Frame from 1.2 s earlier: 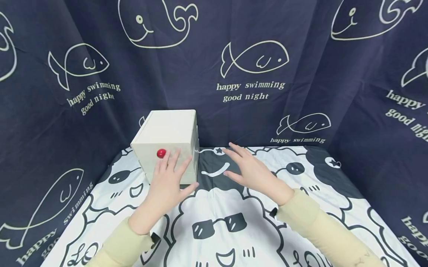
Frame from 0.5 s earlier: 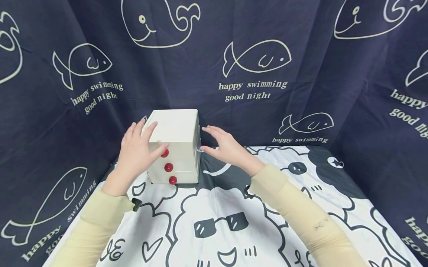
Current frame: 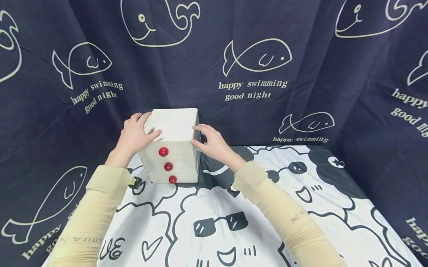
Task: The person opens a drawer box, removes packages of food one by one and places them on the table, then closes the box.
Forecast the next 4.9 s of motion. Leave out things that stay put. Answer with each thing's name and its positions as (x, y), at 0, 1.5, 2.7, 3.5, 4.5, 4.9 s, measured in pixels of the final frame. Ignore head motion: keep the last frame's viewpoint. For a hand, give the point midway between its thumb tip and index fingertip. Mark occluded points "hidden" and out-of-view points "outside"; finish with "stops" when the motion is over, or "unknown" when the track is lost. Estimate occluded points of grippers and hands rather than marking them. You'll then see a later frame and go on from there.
left hand: (158, 121) (150, 128) stops
right hand: (196, 135) (192, 137) (171, 145) (165, 151) (161, 151) (161, 151)

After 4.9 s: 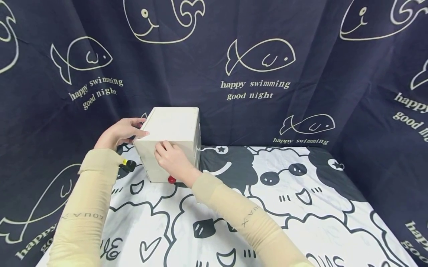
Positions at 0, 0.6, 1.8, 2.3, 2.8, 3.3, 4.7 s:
white top drawer with red knob: (165, 148) (164, 149) (162, 152) (160, 155) (160, 158) (159, 159) (159, 165)
right hand: (162, 150) (161, 150) (159, 158) (157, 163) (154, 169) (153, 170) (150, 185)

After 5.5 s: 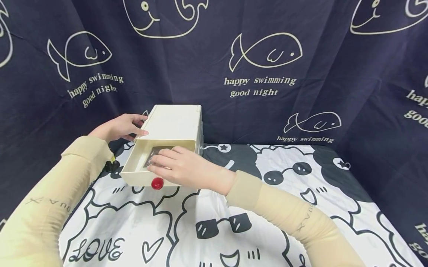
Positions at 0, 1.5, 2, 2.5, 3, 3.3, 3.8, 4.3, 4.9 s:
right hand: (159, 168) (181, 164) (174, 167) (173, 168) (168, 168) (166, 166) (168, 164) (172, 165) (168, 157)

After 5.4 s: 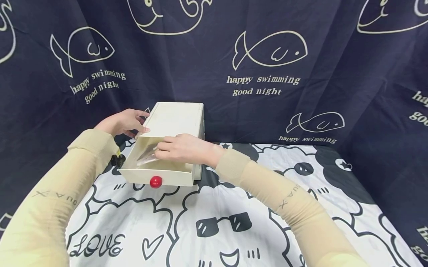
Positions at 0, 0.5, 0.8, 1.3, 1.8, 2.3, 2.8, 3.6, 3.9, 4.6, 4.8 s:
clear plastic food packet: (156, 154) (153, 151) (153, 151) (147, 153) (145, 150) (168, 133) (197, 116) (226, 116) (230, 120) (236, 132) (237, 136)
right hand: (167, 151) (167, 144) (165, 146) (165, 143) (167, 136) (193, 118) (224, 104) (251, 109) (253, 114) (256, 128) (256, 132)

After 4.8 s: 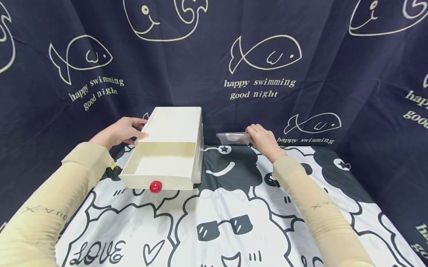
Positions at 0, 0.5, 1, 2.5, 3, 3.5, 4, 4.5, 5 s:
clear plastic food packet: (235, 138) (234, 142) (234, 149) (238, 156) (240, 159) (239, 159) (244, 159) stops
right hand: (254, 134) (254, 140) (252, 146) (257, 163) (258, 168) (253, 169) (242, 162) (228, 159) (209, 165)

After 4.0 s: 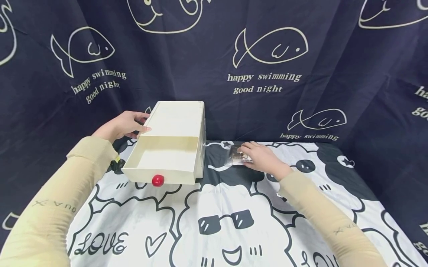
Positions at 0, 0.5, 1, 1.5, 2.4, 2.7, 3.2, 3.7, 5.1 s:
white top drawer with red knob: (161, 162) (161, 162) (161, 162) (161, 162) (161, 162) (162, 162) (162, 161) (163, 160) (167, 148)
right hand: (245, 158) (230, 155) (211, 160) (190, 178) (164, 189) (160, 185) (160, 183) (161, 178) (169, 154)

